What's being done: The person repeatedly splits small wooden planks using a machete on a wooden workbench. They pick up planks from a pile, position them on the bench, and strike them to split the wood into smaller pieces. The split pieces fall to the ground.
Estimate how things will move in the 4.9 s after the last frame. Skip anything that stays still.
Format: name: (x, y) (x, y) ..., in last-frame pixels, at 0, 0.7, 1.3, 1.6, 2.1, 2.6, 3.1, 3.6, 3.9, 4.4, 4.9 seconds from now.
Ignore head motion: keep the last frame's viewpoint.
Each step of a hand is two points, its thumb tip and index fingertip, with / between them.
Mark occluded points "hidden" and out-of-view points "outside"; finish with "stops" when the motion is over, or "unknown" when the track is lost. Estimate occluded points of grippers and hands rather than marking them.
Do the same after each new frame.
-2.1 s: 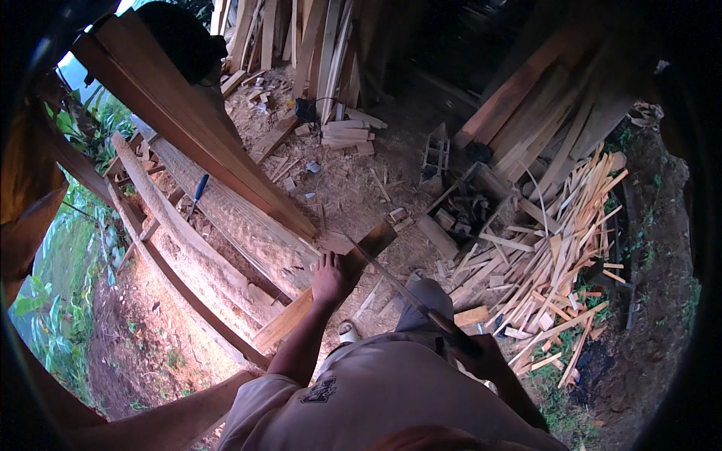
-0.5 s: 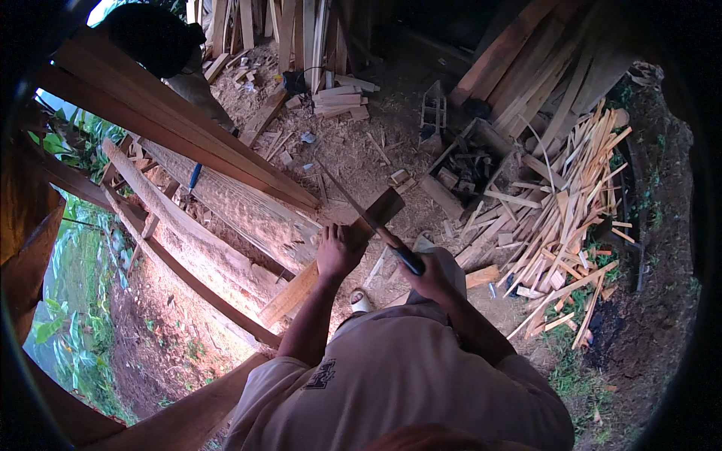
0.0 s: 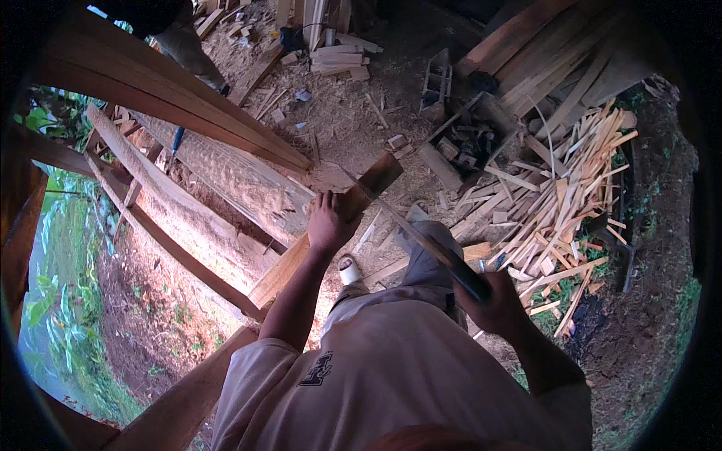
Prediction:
hand saw with black and orange handle: (420, 237) (429, 249) (369, 190) (429, 255) (406, 204) (426, 231) (432, 256) (417, 242) (364, 184) (418, 244) (359, 176)
right hand: (448, 284)/(462, 286) (458, 306)/(472, 312) (381, 223)/(391, 226) (450, 309)/(462, 311) (448, 248)/(459, 245) (462, 283)/(473, 286) (458, 309)/(471, 316) (442, 297)/(456, 290) (379, 220)/(390, 225) (457, 312)/(470, 318) (381, 215)/(394, 222)

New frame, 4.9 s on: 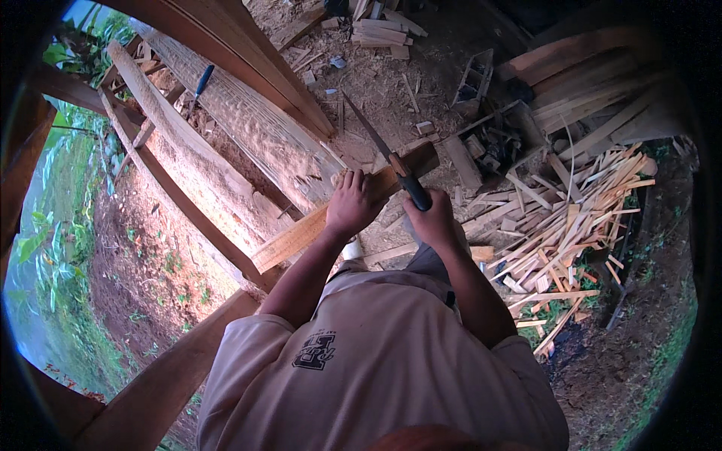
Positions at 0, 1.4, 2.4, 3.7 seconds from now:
hand saw with black and orange handle: (389, 156) (440, 237) (448, 244) (390, 159)
right hand: (406, 201)/(417, 210) (462, 309)/(474, 314) (469, 317)/(483, 318) (404, 200)/(414, 210)

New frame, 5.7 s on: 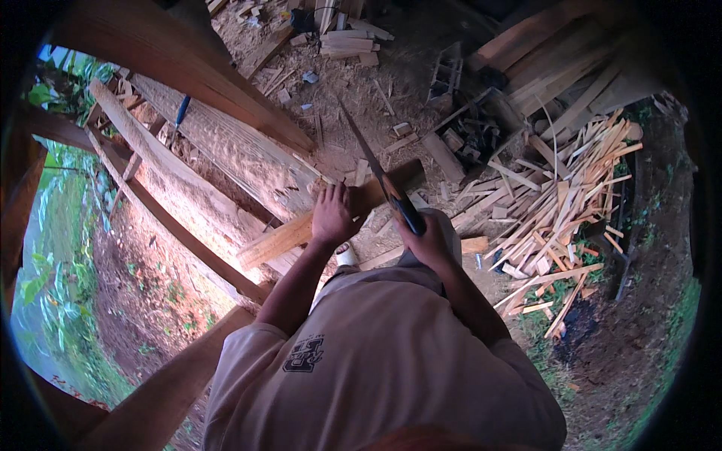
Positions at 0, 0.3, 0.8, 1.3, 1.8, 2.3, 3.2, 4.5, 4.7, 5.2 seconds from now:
hand saw with black and orange handle: (379, 174) (372, 172) (429, 221) (362, 163) (396, 199) (411, 213) (438, 246) (441, 245) (427, 218) (394, 196)
left hand: (365, 211)/(348, 188) (365, 207)/(345, 186) (363, 201)/(340, 183) (363, 204)/(341, 184) (362, 200)/(336, 178) (361, 201)/(335, 181) (358, 197)/(337, 183) (361, 198)/(340, 182) stops
right hand: (394, 225)/(403, 233) (389, 222)/(399, 227) (469, 280)/(482, 288) (382, 202)/(392, 206) (420, 247)/(428, 249) (436, 257)/(452, 263) (476, 310)/(486, 315) (479, 309)/(490, 312) (464, 275)/(477, 279) (421, 237)/(431, 242)

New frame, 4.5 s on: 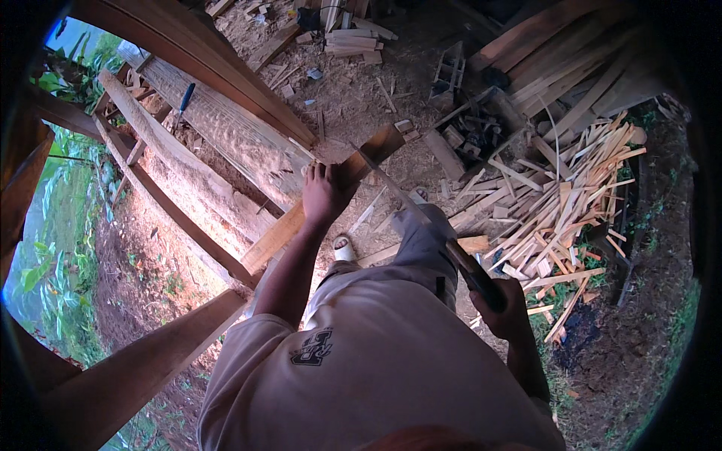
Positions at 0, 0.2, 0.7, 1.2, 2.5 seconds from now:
hand saw with black and orange handle: (431, 227) (417, 200) (383, 175) (368, 151) (379, 171)
short wooden plank: (301, 213) (305, 216) (298, 210) (292, 197) (295, 204)
left hand: (354, 184)/(334, 167) (356, 181)/(334, 166) (353, 181)/(339, 167) (347, 163)/(334, 160) (347, 177)/(328, 153)
right hand: (472, 295)/(484, 299) (455, 258)/(469, 263) (409, 216)/(420, 223) (398, 196)/(406, 199) (405, 213)/(413, 216)

